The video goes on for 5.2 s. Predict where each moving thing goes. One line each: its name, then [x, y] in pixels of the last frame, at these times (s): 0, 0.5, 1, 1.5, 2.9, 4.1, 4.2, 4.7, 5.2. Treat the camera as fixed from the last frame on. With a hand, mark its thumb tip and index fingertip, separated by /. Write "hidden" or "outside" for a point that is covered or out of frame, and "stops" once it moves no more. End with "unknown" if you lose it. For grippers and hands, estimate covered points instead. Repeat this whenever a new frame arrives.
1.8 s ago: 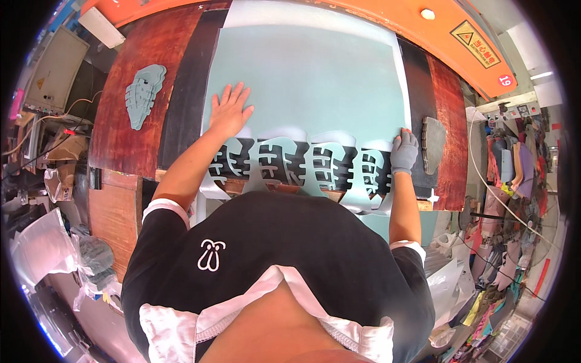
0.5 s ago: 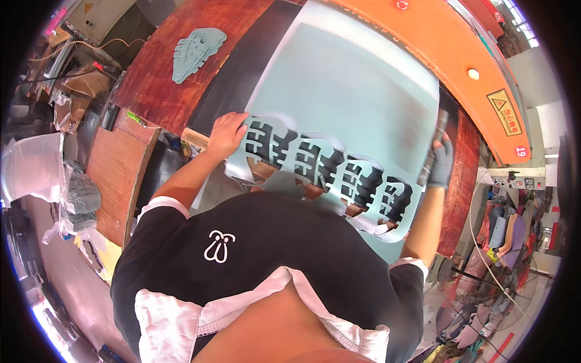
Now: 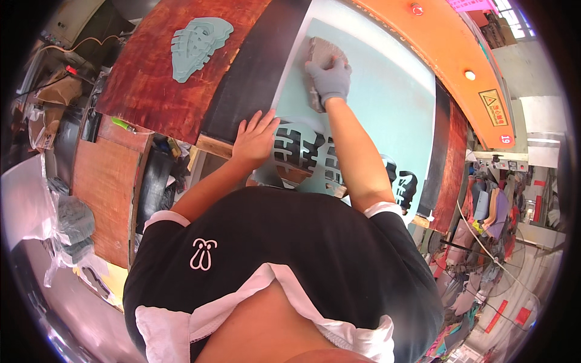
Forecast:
gray metal cutting die: [324, 71] [321, 73] [327, 69] [276, 217] [276, 217] [276, 217] [276, 217] [276, 217] [249, 241]
light teal material sheet: [363, 118] [363, 118] [363, 118] [363, 118] [354, 156] [322, 192] [315, 204] [293, 260] [293, 260]
red wooden sliding table with black mat: [345, 100] [345, 100] [345, 100] [345, 100] [363, 161] [308, 244] [297, 257] [256, 336] [256, 336]
left hand: [271, 138]/[275, 120] [274, 88]/[277, 77] [301, 44]/[307, 36] [292, 52]/[292, 40] [234, 104]/[227, 110] [228, 199]/[221, 205] [226, 217]/[220, 224] [222, 244]/[219, 237] [229, 225]/[227, 213]
right hand: [308, 68]/[336, 60] [318, 117]/[336, 89] [311, 116]/[332, 91] [339, 122]/[359, 103] [426, 164]/[426, 162] [399, 222]/[397, 221] [394, 234]/[391, 233] [333, 232]/[352, 223] [232, 230]/[257, 205]

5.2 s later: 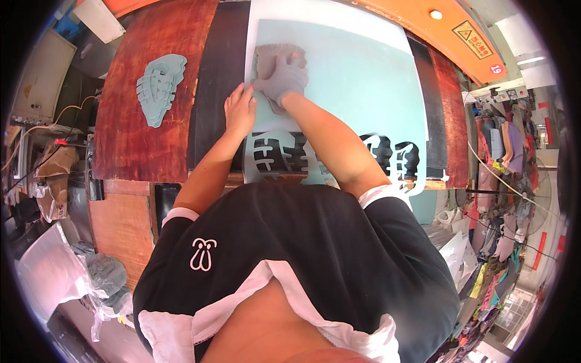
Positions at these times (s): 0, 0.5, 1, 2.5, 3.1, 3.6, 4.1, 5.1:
gray metal cutting die: [280, 74] [331, 80] [330, 82] hidden hidden [334, 128] [334, 128] [328, 201]
light teal material sheet: [338, 98] [338, 98] [338, 98] [359, 145] [359, 160] [367, 190] [359, 251] [368, 274]
red wooden sliding table with black mat: [325, 89] [325, 89] [325, 89] [365, 145] [364, 149] [362, 190] [350, 237] [350, 238]
left hand: [252, 101]/[250, 86] [253, 105]/[253, 90] [254, 103]/[252, 89] [244, 127]/[238, 137] [245, 122]/[235, 130] [260, 204]/[253, 213] [272, 275]/[268, 283] [302, 240]/[299, 226]
right hand: [258, 86]/[283, 60] [314, 87]/[338, 67] [309, 89]/[332, 74] [456, 120]/[451, 119] [422, 132]/[420, 132] [431, 183]/[428, 181] [427, 232]/[429, 228] [318, 232]/[341, 202]

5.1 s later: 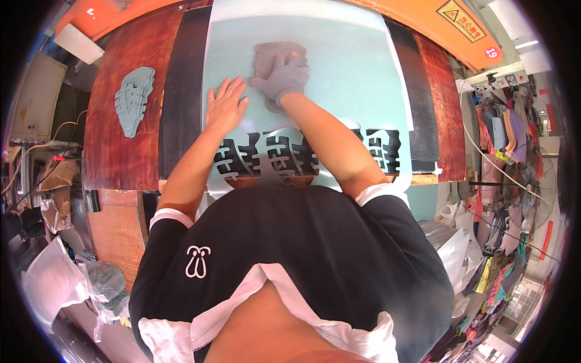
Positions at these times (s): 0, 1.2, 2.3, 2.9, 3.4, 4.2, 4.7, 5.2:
gray metal cutting die: [279, 73] [333, 76] [323, 89] [323, 89] [323, 89] [323, 89] [323, 89] [327, 188]
light teal material sheet: [313, 95] [313, 95] [328, 147] [330, 170] [327, 174] [327, 277] [331, 306] [331, 306]
red wooden sliding table with black mat: [300, 91] [300, 91] [311, 130] [317, 153] [314, 145] [315, 248] [319, 276] [319, 276]
left hand: [244, 100]/[242, 84] [247, 100]/[244, 85] [203, 159]/[199, 168] [193, 164]/[190, 171] [197, 156]/[192, 167] [231, 283]/[229, 289] [298, 272]/[296, 261] [310, 260]/[308, 248]
right hand: [259, 84]/[284, 57] [314, 79]/[338, 66] [409, 128]/[410, 123] [407, 143]/[407, 144] [406, 138]/[406, 141] [413, 236]/[411, 236] [377, 241]/[392, 229] [319, 254]/[345, 228]

